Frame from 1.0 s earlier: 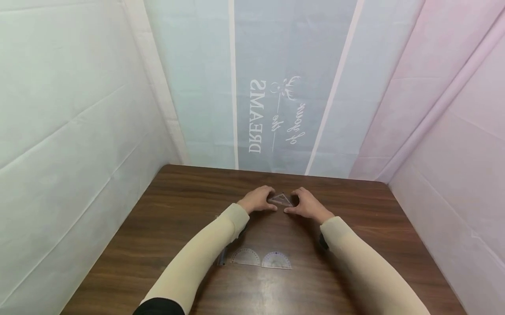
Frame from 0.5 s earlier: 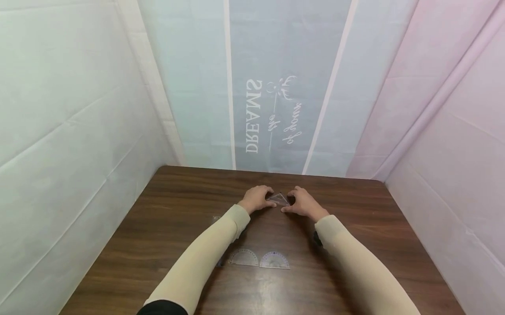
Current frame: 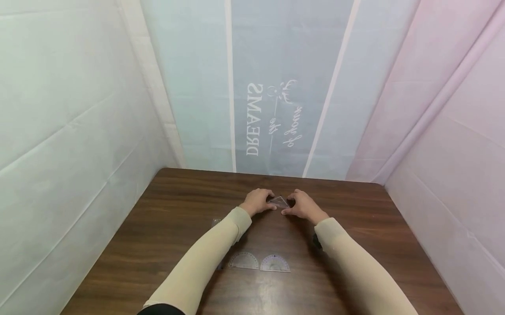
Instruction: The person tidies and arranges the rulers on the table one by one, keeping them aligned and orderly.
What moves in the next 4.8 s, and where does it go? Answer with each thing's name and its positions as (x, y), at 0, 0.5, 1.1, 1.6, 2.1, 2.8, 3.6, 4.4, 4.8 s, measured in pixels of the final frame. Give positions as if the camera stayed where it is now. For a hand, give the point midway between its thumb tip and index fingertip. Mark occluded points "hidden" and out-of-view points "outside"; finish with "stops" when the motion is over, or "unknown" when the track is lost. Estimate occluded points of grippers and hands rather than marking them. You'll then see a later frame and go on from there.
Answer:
clear plastic triangle ruler: (279, 203) (279, 203) (280, 203) (279, 203) (280, 203) (279, 203) (277, 203) (284, 216) (287, 223)
left hand: (279, 203) (279, 203) (280, 203) (281, 202) (280, 204) (280, 204) (276, 204) (284, 218) (287, 225)
right hand: (289, 208) (288, 208) (288, 208) (288, 207) (288, 208) (288, 207) (286, 208) (294, 220) (298, 228)

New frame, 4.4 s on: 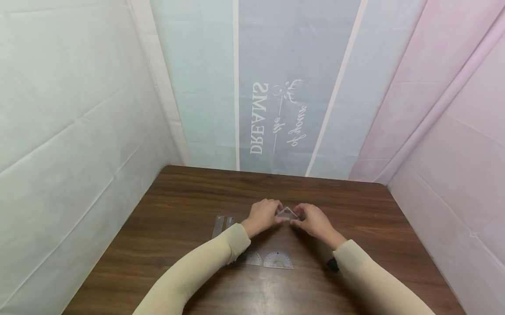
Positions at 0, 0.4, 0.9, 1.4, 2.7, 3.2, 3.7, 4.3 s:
clear plastic triangle ruler: (287, 214) (291, 222) (296, 230) (299, 238) (310, 258) (311, 259) (311, 259) hidden
left hand: (287, 217) (290, 224) (295, 233) (299, 241) (307, 263) stops
right hand: (297, 219) (301, 227) (306, 236) (311, 244) (321, 264) stops

